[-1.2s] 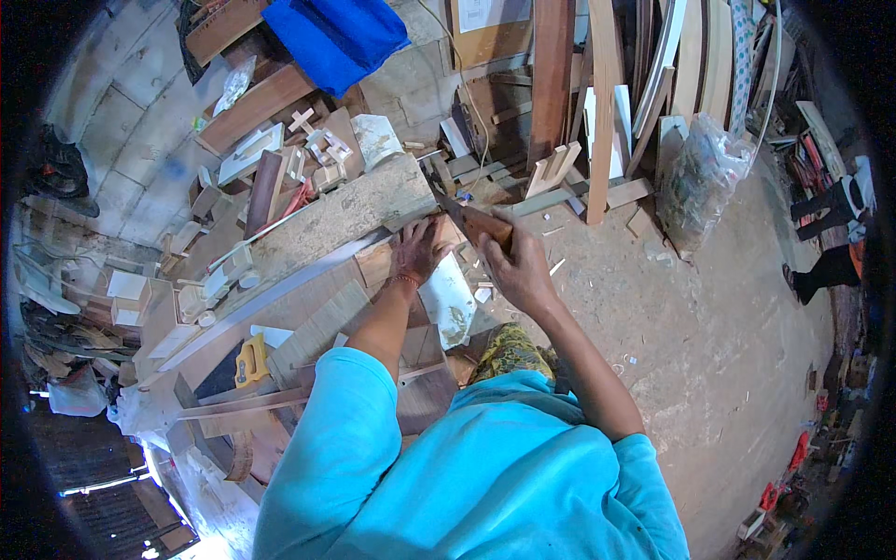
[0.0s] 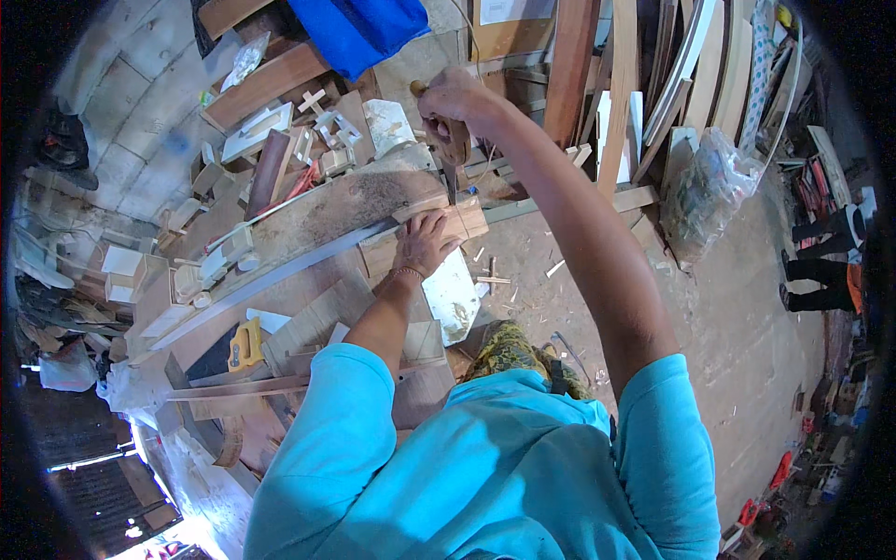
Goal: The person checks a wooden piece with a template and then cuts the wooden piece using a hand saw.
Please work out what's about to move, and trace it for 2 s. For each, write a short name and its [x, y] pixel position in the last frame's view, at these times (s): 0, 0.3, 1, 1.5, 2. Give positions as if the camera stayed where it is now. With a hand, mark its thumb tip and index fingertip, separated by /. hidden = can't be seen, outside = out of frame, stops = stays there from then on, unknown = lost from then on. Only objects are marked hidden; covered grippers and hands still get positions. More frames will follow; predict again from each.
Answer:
hand saw with brown wooden handle: [452, 146] [467, 135] [493, 206] [503, 240] [501, 252]
right hand: [425, 106]/[429, 107] [441, 80]/[450, 80] [508, 220]/[514, 189] [511, 250]/[519, 239] [518, 296]/[530, 270]

